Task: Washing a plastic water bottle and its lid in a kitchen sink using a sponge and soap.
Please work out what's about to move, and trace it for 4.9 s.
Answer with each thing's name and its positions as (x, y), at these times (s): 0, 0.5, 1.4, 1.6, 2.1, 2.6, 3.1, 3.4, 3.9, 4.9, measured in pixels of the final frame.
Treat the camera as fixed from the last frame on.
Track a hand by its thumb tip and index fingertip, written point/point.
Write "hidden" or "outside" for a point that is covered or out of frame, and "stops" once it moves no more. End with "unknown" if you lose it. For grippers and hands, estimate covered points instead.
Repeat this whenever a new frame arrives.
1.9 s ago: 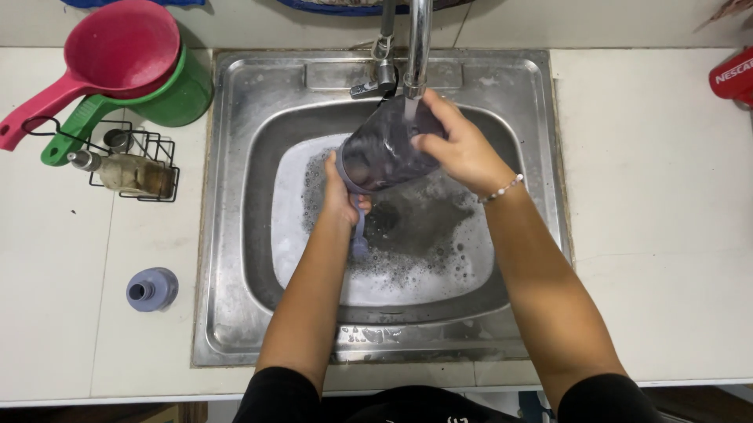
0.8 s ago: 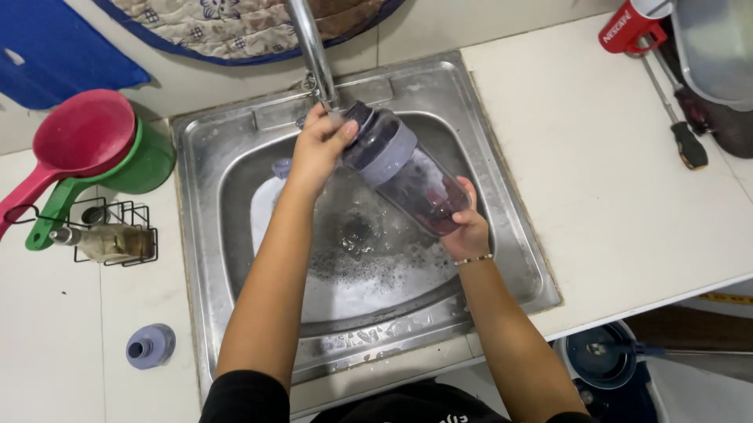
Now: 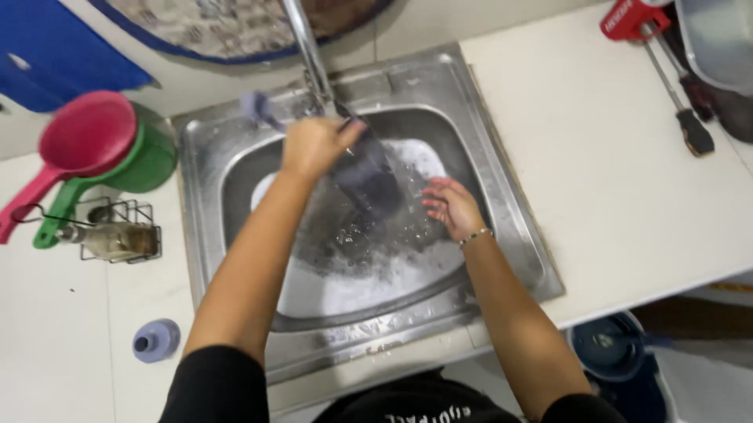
translucent purple water bottle: (365, 174) (365, 171) hidden hidden hidden (366, 176) (375, 176) (413, 124) (319, 112) (232, 118)
left hand: (369, 138)/(343, 146) (357, 125)/(331, 139) unknown
right hand: (439, 192)/(433, 181) (457, 202)/(452, 193) (470, 183)/(465, 175) unknown

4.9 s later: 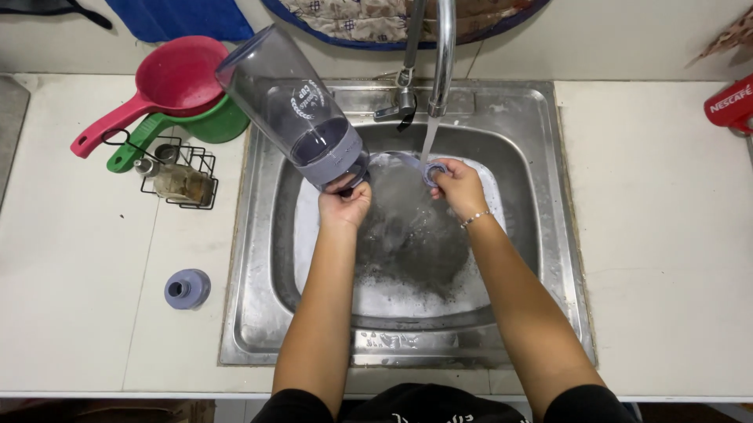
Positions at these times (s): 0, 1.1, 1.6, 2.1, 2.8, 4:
translucent purple water bottle: (294, 112) (350, 120) (365, 143) (387, 141) (395, 147) (399, 157)
left hand: (337, 174)/(328, 185) (320, 162)/(333, 142) (321, 145)/(366, 127) (344, 144)/(382, 124) (377, 120)/(401, 123) (407, 182)/(405, 177)
right hand: (433, 173)/(429, 165) (422, 201)/(415, 182) (430, 181)/(437, 199) (418, 178)/(419, 184) (423, 175)/(423, 179) (430, 171)/(440, 183)

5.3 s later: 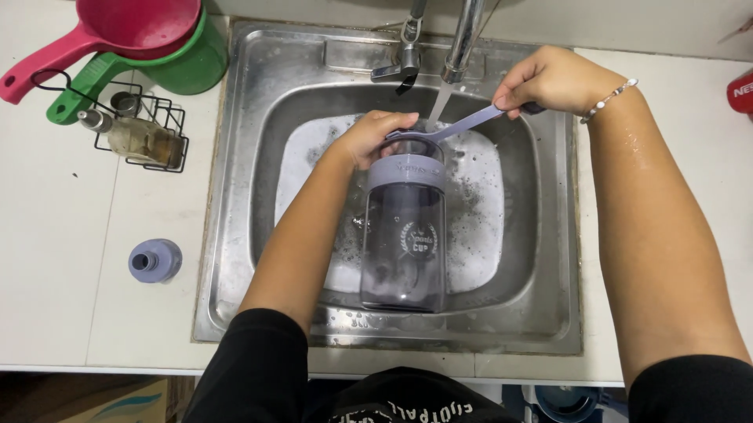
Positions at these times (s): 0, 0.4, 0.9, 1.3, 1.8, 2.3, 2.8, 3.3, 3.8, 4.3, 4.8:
translucent purple water bottle: (405, 223) (408, 216) (428, 199) (447, 169) (450, 179) (573, 180) (635, 287) (684, 255) stops
purple screw-on bottle lid: (154, 261) (154, 261) (154, 261) (154, 261) (154, 261) (154, 261) (182, 250) (420, 139) (429, 151) (438, 140) (430, 118)
left hand: (415, 115)/(408, 134) (415, 117)/(418, 140) (383, 136)/(401, 142) (367, 118)/(380, 124) (410, 118)/(393, 127) (397, 146)/(390, 108) (216, 251)/(170, 229) (392, 114)/(431, 132) (413, 110)/(438, 148) (401, 121)/(419, 124) (400, 100)/(414, 92)
right hand: (506, 103)/(498, 106) (507, 97)/(499, 97) (499, 128)/(478, 119) (516, 166)/(503, 138) (503, 182)/(500, 168) (515, 200)/(602, 159) (622, 212)/(637, 206) (726, 320)/outside (430, 173)/(437, 141) (459, 107)/(433, 114) (443, 116)/(453, 94)

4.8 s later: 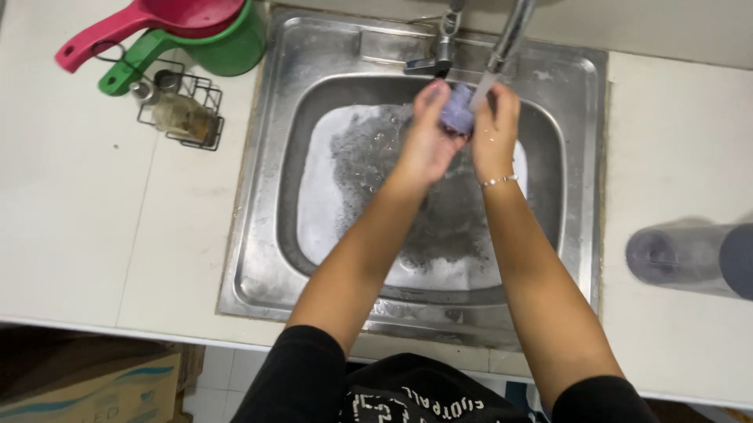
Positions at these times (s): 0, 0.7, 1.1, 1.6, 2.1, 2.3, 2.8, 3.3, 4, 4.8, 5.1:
purple screw-on bottle lid: (459, 109) (471, 111) (462, 109) (477, 105) (485, 101) (486, 110) (466, 114) (462, 109) (451, 128) (474, 117) (610, 162)
chrome faucet lever: (420, 66) (420, 66) (420, 66) (420, 66) (420, 66) (420, 66) (420, 66) (420, 66) (420, 66) (455, 58) (473, 23)
left hand: (429, 90)/(443, 83) (404, 110)/(425, 95) (404, 111)/(438, 123) (427, 108)/(430, 90) (499, 144)/(455, 73) (505, 144)/(466, 77) (481, 151)/(420, 69) (429, 136)/(356, 86) (406, 139)/(404, 136) (441, 46)/(463, 62) (363, 152)/(390, 143)
right hand: (472, 107)/(483, 87) (501, 75)/(446, 92) (487, 77)/(441, 76) (500, 78)/(455, 78) (523, 61)/(485, 77) (530, 66)/(488, 84) (514, 82)/(470, 51) (518, 71)/(469, 86) (489, 70)/(453, 98) (485, 105)/(474, 95) (607, 175)/(597, 113)

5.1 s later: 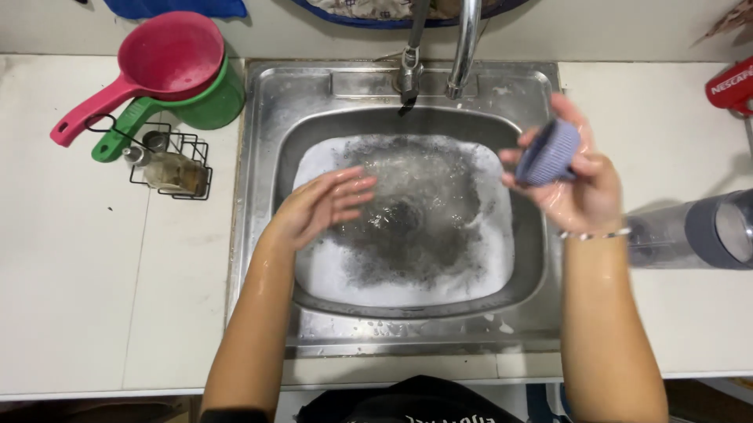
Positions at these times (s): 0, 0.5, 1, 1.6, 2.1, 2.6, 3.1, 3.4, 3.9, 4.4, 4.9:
translucent purple water bottle: (692, 233) (692, 233) (692, 233) outside outside outside outside outside outside outside outside
purple screw-on bottle lid: (548, 153) (580, 216) outside outside outside outside outside outside stops
left hand: (334, 176)/(359, 166) (346, 230)/(363, 209) (412, 211)/(423, 205) (733, 220)/(725, 117) (745, 217)/(737, 111) (747, 216)/(734, 110) (745, 219)/(737, 110) (743, 227)/(752, 110) (747, 225)/outside (743, 224)/(752, 112) (740, 220)/outside
right hand: (549, 165)/(530, 113) (556, 222)/(544, 175) outside outside outside outside outside outside outside outside outside

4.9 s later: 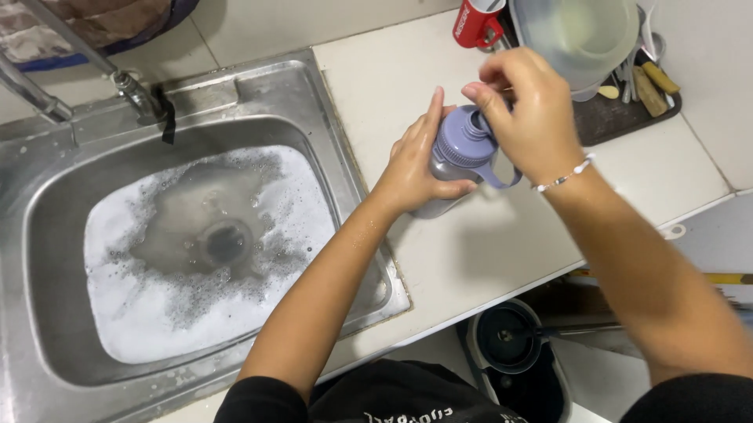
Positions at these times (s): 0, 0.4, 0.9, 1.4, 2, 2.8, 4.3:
translucent purple water bottle: (449, 174) (444, 174) (439, 171) (446, 175) (435, 182) (272, 210) (125, 311)
purple screw-on bottle lid: (466, 136) (466, 136) (458, 133) (469, 129) (455, 140) (366, 92) (296, 237)
left hand: (473, 192)/(441, 87) (472, 187)/(454, 100) (473, 185)/(454, 97) (473, 184)/(454, 95) (466, 182)/(447, 94) (165, 270)/(161, 248) outside/(82, 256)
right hand: (467, 96)/(479, 82) (473, 128)/(477, 105) (451, 109)/(457, 60) (478, 104)/(506, 94) (447, 141)/(470, 105) (366, 33)/(389, 73) (320, 215)/(314, 205)

